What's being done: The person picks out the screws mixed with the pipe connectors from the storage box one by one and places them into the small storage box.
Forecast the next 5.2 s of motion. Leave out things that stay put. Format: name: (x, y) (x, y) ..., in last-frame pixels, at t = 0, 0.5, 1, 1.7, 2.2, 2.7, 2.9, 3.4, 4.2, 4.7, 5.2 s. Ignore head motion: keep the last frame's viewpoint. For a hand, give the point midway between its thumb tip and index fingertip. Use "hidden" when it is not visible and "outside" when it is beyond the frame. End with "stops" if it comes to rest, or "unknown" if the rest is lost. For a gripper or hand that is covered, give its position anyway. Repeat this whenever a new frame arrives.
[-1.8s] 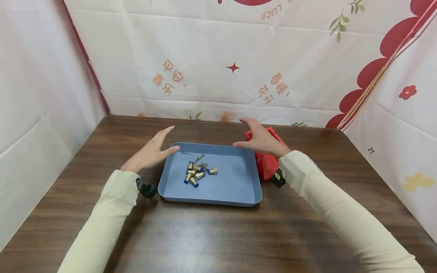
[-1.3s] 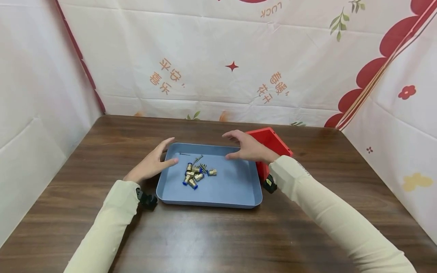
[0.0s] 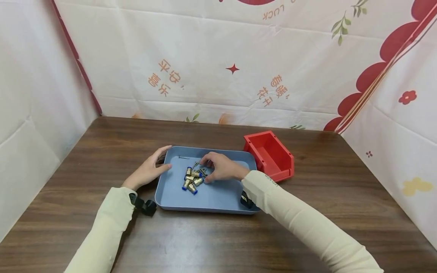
thin metal screw: hidden (204, 170) (203, 169) (205, 166) (209, 164) (217, 161) (220, 160) (229, 155) (245, 151) (256, 150) (262, 150)
right hand: (209, 173) (210, 172) (212, 170) (215, 164) (219, 162) (226, 159) (230, 157) (241, 153) (257, 149) (268, 148) (274, 148)

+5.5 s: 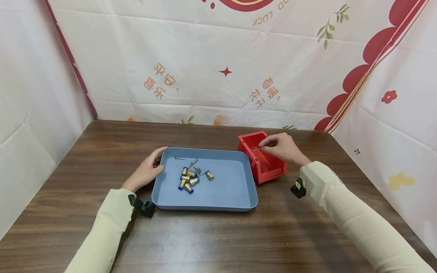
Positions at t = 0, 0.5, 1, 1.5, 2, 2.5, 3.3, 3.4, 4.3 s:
right hand: (269, 148) (269, 147) (267, 146) (262, 145) (255, 143) (243, 143) (229, 148) (228, 148) (218, 154)

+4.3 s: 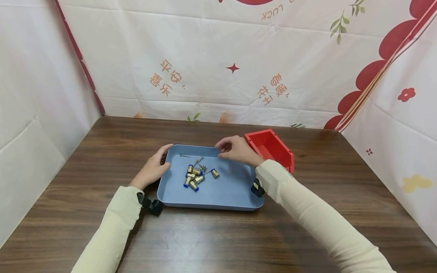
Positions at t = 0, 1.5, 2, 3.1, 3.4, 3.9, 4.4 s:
thin metal screw: hidden (201, 165) (200, 166) (209, 157) (218, 152) (240, 147) (257, 145)
right hand: (224, 152) (209, 167) (209, 167) (219, 157) (229, 153) (250, 148) (269, 145)

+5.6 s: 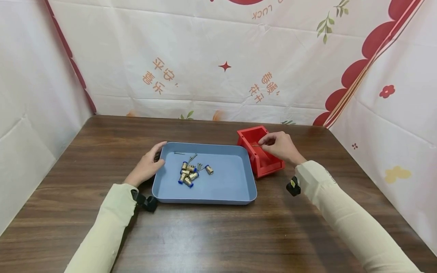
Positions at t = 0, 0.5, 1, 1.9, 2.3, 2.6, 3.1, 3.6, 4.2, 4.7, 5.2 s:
thin metal screw: (202, 168) (202, 168) (202, 168) (202, 168) (202, 168) (202, 168) (202, 168) (203, 168) (203, 168) (201, 166) (208, 160)
right hand: (269, 145) (268, 145) (258, 141) (229, 147) (220, 151) (213, 157) (208, 164) (211, 164) (212, 166) (213, 166) (216, 162)

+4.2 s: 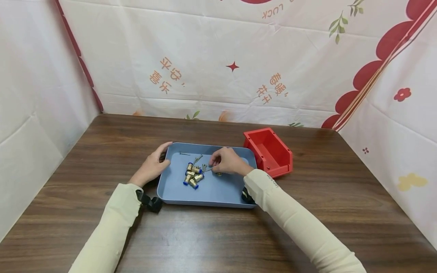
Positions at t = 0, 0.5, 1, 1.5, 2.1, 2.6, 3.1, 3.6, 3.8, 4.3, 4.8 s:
thin metal screw: (208, 170) (207, 167) (213, 162) (220, 156) (230, 150) (246, 146) (257, 145) (264, 147) (264, 147) (265, 150) hidden
right hand: (218, 168) (219, 168) (222, 163) (228, 158) (240, 151) (257, 147) (270, 147) (275, 148) stops

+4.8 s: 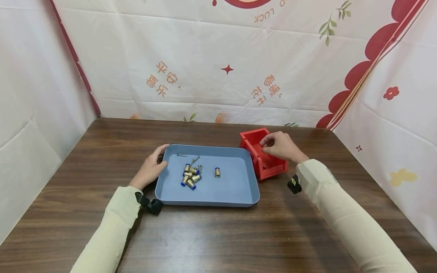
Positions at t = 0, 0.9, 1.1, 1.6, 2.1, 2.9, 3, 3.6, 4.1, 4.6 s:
right hand: (269, 148) (244, 146) (237, 149) (223, 153) (214, 160) (207, 167) (207, 168) stops

